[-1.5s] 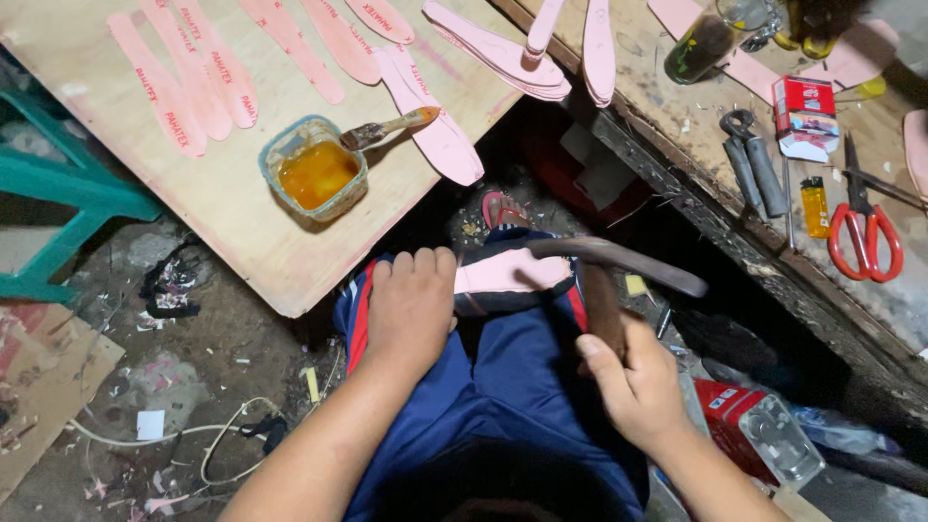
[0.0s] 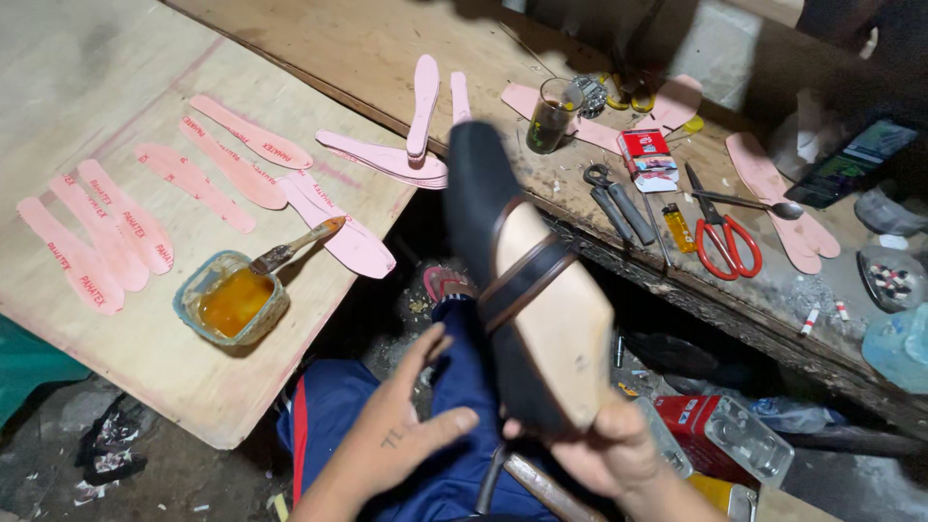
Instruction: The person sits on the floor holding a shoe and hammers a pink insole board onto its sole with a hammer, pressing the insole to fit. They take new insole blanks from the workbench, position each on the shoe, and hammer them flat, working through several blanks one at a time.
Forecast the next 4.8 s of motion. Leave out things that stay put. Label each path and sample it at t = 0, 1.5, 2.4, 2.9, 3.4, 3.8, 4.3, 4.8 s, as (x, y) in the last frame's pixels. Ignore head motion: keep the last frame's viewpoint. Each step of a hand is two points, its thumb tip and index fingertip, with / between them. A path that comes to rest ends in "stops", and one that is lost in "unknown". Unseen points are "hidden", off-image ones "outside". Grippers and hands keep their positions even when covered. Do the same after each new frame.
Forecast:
black shoe on wooden last: hidden hidden (418, 326) (389, 398) (366, 407) (361, 397) (371, 385) (369, 385)
pink insole board: (196, 186) (196, 186) (196, 186) (196, 186) (196, 186) (165, 168) stops
left hand: (466, 419)/(431, 333) (341, 382)/(333, 374) (440, 400)/(399, 340) (366, 443)/(340, 389) (126, 308)/(120, 305) (237, 218)/(207, 214) (210, 222)/(165, 201) (206, 224)/(164, 205)

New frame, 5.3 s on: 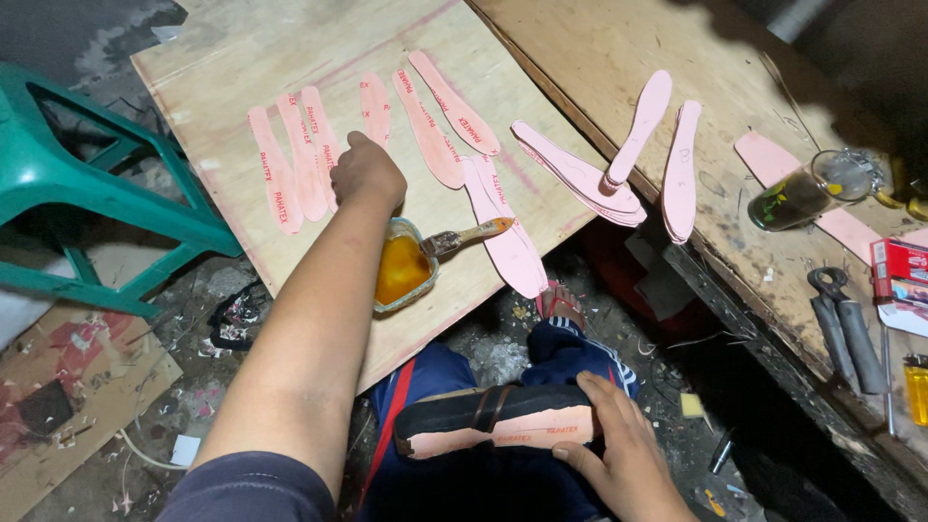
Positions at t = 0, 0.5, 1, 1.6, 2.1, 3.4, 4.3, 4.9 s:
black shoe on wooden last: (496, 421) (496, 419) (499, 427) (498, 475) (502, 465) (499, 434) (501, 429) (505, 424)
pink insole board: (376, 112) (375, 113) (376, 110) (532, 435) (577, 397) (515, 417) stops
left hand: (387, 179)/(360, 151) (386, 182)/(353, 153) (381, 154)/(369, 143) (435, 414)/(437, 412) (446, 489)/(415, 429) (432, 454)/(433, 385) (424, 418)/(433, 384) (426, 422)/(433, 389)
right hand: (559, 450)/(583, 372) (558, 450)/(580, 371) (559, 456)/(582, 375) (646, 446)/(613, 436) (687, 456)/(687, 434) (612, 430)/(609, 414) (604, 428)/(603, 413) (610, 433)/(613, 434)

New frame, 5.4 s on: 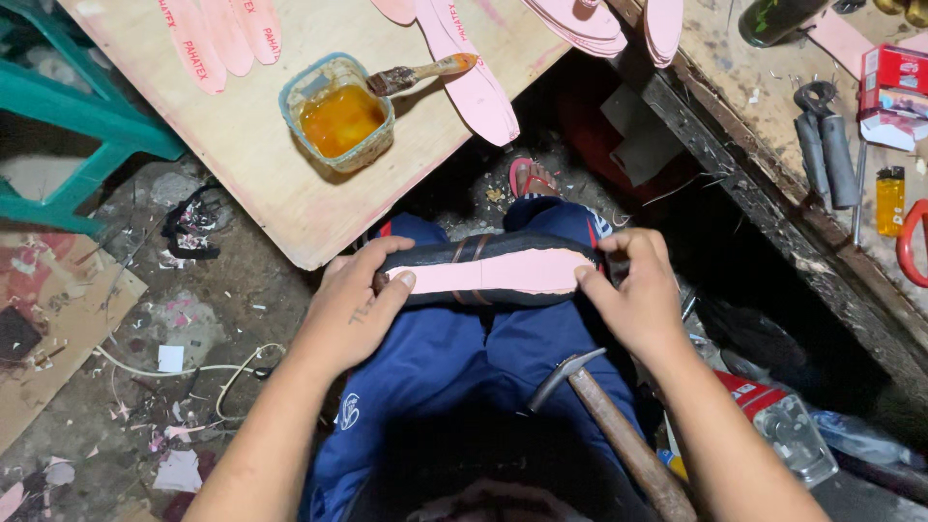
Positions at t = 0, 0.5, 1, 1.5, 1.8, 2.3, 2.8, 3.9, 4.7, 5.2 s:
cobbler's hammer with wooden handle: (602, 413) (602, 413) (602, 413) (609, 395) (688, 302) (527, 277) (626, 297) (515, 281) (502, 277) (445, 273)
black shoe on wooden last: (487, 271) (458, 271) (494, 267) (493, 263) (499, 258) (496, 260) (490, 258) stops
pink insole board: (490, 273) (455, 290) (497, 268) (498, 257) (504, 254) (498, 256) (496, 251) (498, 250) (504, 253) (497, 255)
left hand: (410, 285)/(405, 247) (449, 289)/(410, 256) (451, 277)/(413, 245) (444, 256)/(425, 234) (449, 251)/(430, 231) (448, 253)/(425, 236) (441, 240)/(426, 227) (432, 245)/(422, 234) (424, 252)/(417, 233) (435, 296)/(419, 239)
right hand: (575, 273)/(600, 248) (468, 295)/(497, 244) (561, 277)/(582, 230) (601, 422)/(623, 408) (635, 326)/(649, 314) (524, 314)/(548, 282) (605, 331)/(625, 307) (510, 322)/(523, 284) (495, 309)/(518, 273) (445, 310)/(465, 274)

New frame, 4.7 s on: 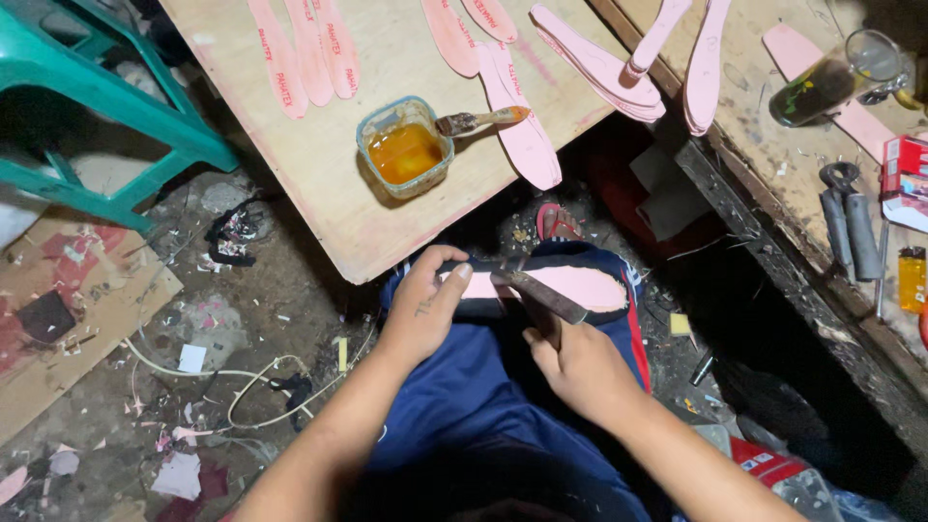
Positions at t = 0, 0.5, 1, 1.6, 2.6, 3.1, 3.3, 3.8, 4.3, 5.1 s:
cobbler's hammer with wooden handle: (539, 307) (488, 298) (554, 321) (605, 443) stops
black shoe on wooden last: (529, 287) (530, 290) (528, 286) (543, 287) outside hidden hidden hidden hidden hidden
black shoe on wooden last: hidden hidden hidden hidden hidden hidden hidden outside (692, 272) (522, 313)
left hand: (470, 276)/(464, 259) (477, 318)/(467, 264) (475, 317)/(465, 260) (508, 329)/(509, 254) (479, 285)/(471, 266) (479, 278)/(474, 261) (481, 278)/(476, 261) (480, 279)/(475, 262) (660, 380)/(653, 308) (358, 201)/(357, 193)
right hand: (531, 337)/(554, 306) (486, 332)/(506, 301) (501, 342)/(516, 319) (621, 486)/(632, 466) outside unknown

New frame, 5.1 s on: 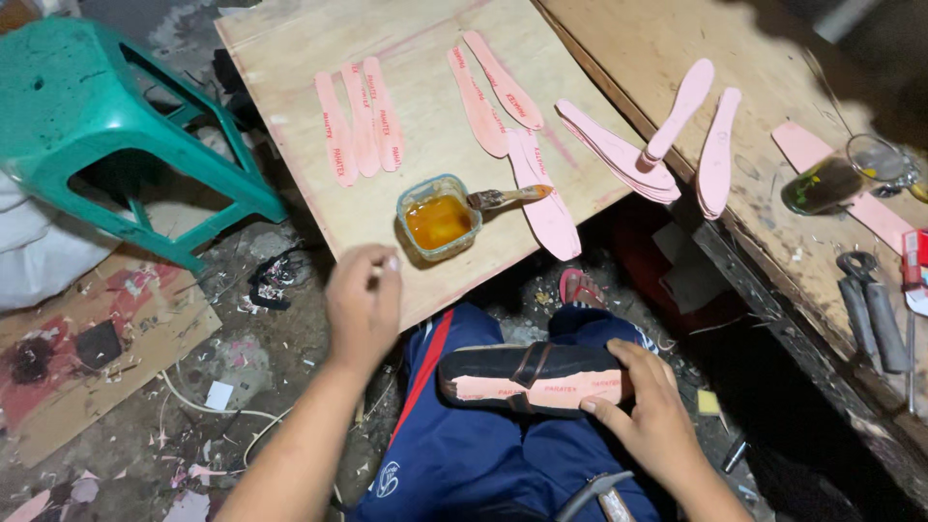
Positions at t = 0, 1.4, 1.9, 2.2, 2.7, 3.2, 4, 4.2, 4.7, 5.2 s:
black shoe on wooden last: (536, 378) (533, 369) (532, 369) (527, 370) (562, 352) (544, 366) stops
pink insole board: (335, 129) (302, 110) (239, 95) (499, 246) (563, 448) (576, 371) (562, 371) (561, 372) (557, 372) (546, 371)
left hand: (393, 266)/(393, 258) (288, 153)/(271, 140) (305, 169)/(299, 166) (453, 301)/(454, 288) (505, 384)/(510, 362) (482, 387)/(482, 331) (480, 378)/(482, 331) (480, 377)/(483, 331) (478, 363)/(484, 333) (478, 367)/(485, 337)
right hand: (589, 404)/(616, 344) (585, 389)/(610, 334) (585, 391)/(609, 332) (594, 390)/(604, 338) (532, 374)/(517, 367) (653, 382)/(650, 367) (629, 383)/(624, 369) (628, 383)/(625, 369) (624, 381)/(626, 368) (647, 376)/(644, 377)

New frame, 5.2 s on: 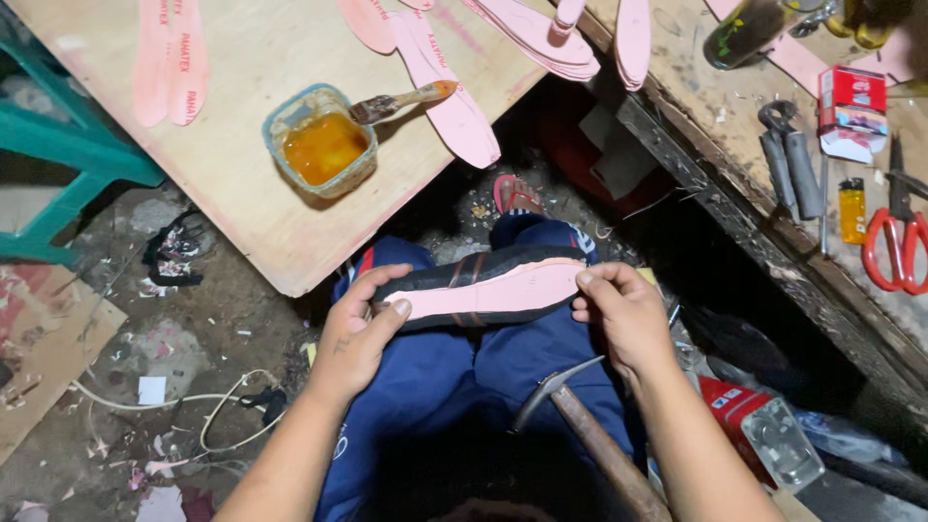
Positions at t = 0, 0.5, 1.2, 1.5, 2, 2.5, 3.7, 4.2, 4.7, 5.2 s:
cobbler's hammer with wooden handle: (583, 423) (583, 423) (583, 423) (583, 423) (581, 404) (621, 301) (522, 331) (566, 336) (520, 309) (487, 301)
black shoe on wooden last: (476, 287) (478, 287) (488, 285) (491, 289) (490, 287) (497, 282) (487, 280) stops
pink insole board: (486, 291) (485, 290) (511, 297) (512, 297) (516, 287) (522, 283) (512, 280) (486, 284) stops
left hand: (406, 308)/(407, 273) (411, 305)/(411, 270) (481, 318)/(449, 283) (481, 315)/(450, 278) (470, 296)/(450, 258) (480, 293)/(467, 268) (463, 285)/(457, 255) (432, 280)/(400, 255) (429, 274)/(387, 249) (412, 276)/(397, 258)
right hand: (585, 275)/(583, 276) (577, 271)/(589, 270) (515, 308)/(586, 238) (569, 274)/(581, 248) (583, 450)/(607, 421) (601, 322)/(612, 312) (520, 362)/(540, 320) (522, 345)/(534, 294) (515, 350)/(529, 311) (488, 350)/(497, 310)

